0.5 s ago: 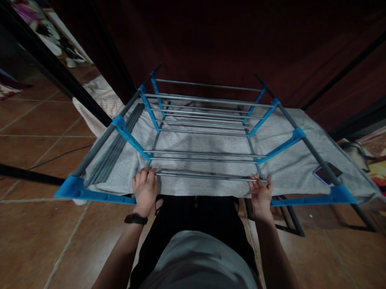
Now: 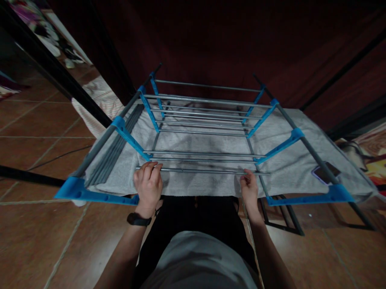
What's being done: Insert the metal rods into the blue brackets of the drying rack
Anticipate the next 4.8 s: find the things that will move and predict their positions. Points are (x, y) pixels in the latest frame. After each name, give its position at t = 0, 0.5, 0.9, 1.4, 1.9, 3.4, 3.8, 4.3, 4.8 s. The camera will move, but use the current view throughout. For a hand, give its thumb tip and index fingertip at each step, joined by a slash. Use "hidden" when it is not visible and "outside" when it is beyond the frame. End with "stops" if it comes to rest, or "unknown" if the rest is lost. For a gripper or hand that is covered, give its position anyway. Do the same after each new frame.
gray metal rod: (201, 171) (199, 170) (193, 137) (261, 119) (262, 144) (204, 178) stops
left hand: (158, 173)/(163, 165) (158, 171)/(165, 162) (158, 170)/(146, 156) (182, 179)/(183, 165) (186, 184)/(193, 175) (163, 184)/(172, 176) (164, 180)/(170, 174) (162, 178)/(164, 173) (161, 180)/(166, 173)
right hand: (242, 178)/(245, 171) (231, 176)/(226, 170) (235, 164)/(231, 159) (224, 159)/(223, 157) (212, 165)/(212, 163) (255, 177)/(265, 176) stops

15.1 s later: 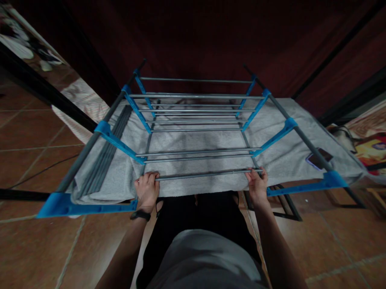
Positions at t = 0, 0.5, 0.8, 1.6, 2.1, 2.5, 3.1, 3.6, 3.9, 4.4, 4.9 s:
left hand: (158, 178)/(158, 174) (161, 181)/(163, 176) (170, 183)/(173, 178) (188, 182)/(190, 177) (189, 181)/(191, 175) (189, 180)/(190, 174) (189, 180)/(189, 176) (189, 180)/(189, 176) (189, 180)/(189, 176) (189, 180)/(190, 173) (188, 180)/(192, 171)
right hand: (253, 171)/(262, 168) (253, 170)/(261, 168) (252, 169)/(258, 170) (234, 169)/(237, 170) (234, 169)/(238, 174) stops

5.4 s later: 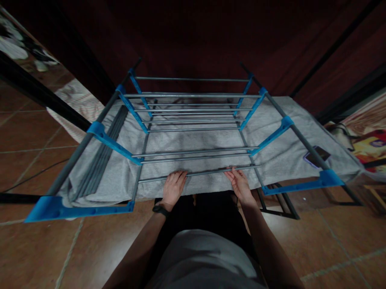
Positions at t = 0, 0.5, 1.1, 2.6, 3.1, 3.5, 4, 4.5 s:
gray metal rod: (200, 173) (200, 174) (198, 176) (197, 178) (202, 178) (216, 175) (218, 173) (208, 173)
left hand: (186, 180)/(188, 172) (186, 181)/(187, 176) (183, 183)/(184, 178) (180, 185)/(180, 181) (185, 186)/(185, 181) (168, 184)/(171, 181) (156, 183)/(159, 177) (152, 178)/(140, 168)
right hand: (233, 170)/(236, 173) (234, 169)/(236, 172) (240, 169)/(242, 169) (264, 166)/(254, 167) (231, 174)/(231, 174) (245, 170)/(246, 173) (247, 169)/(248, 170) (237, 170)/(237, 171)

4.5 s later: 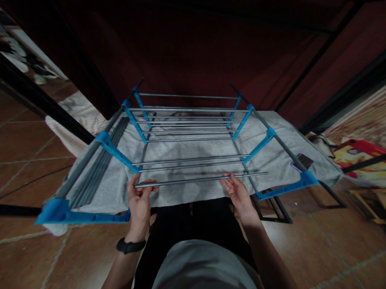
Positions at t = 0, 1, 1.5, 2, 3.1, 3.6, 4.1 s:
gray metal rod: (205, 179) (295, 167) (254, 206) (254, 216) (266, 172) (266, 156) (273, 123)
left hand: (152, 184)/(140, 175) (172, 181)/(172, 177) (191, 187)/(190, 172) (188, 189)/(194, 185) (184, 186)/(190, 181) (199, 187)/(202, 181) (191, 187)/(197, 181)
right hand: (232, 176)/(232, 176) (238, 169)/(234, 159) (219, 191)/(218, 182) (207, 195)/(206, 188) (233, 177)/(228, 173) (221, 172)/(218, 166) (233, 158)/(231, 150)

